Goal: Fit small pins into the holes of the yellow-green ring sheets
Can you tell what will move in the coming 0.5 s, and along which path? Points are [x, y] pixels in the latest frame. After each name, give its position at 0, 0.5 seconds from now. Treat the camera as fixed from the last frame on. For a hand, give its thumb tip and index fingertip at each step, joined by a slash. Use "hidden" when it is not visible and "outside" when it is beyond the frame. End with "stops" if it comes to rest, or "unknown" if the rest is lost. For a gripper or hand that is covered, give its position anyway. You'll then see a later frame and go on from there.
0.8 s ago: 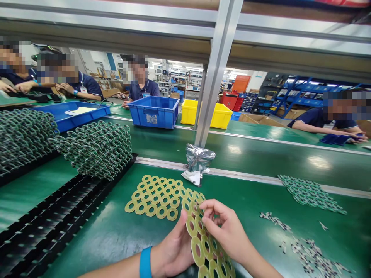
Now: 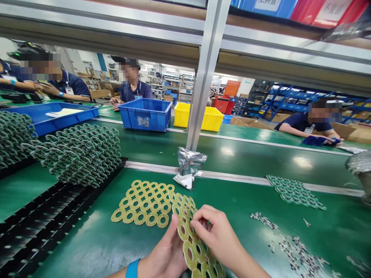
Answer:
right hand: [196, 222]/[194, 231] [217, 210]/[214, 211]

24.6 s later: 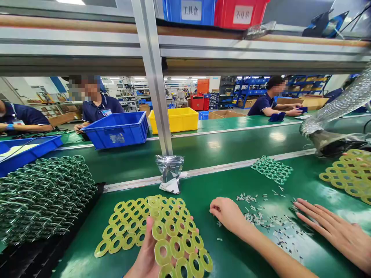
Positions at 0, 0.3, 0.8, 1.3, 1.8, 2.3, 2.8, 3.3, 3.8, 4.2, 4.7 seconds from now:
small metal pins: hidden hidden hidden [219, 222] [219, 223] [220, 219] [208, 205] [179, 229] [178, 230] [177, 228] [178, 225]
left hand: [153, 216]/[190, 222] [155, 214]/[191, 221] [159, 216]/[190, 221] [155, 218]/[189, 219] [154, 217]/[192, 223] [153, 217]/[190, 221] [153, 218]/[192, 222] [148, 217]/[180, 219] stops
right hand: [214, 209]/[212, 215] [221, 204]/[219, 209] [220, 222]/[223, 222] [220, 215]/[222, 219] [225, 225]/[224, 227] [225, 218]/[225, 223] [207, 206]/[208, 204] [182, 229]/[179, 231] [181, 238]/[175, 230] [178, 237]/[175, 226] [181, 238]/[175, 222]

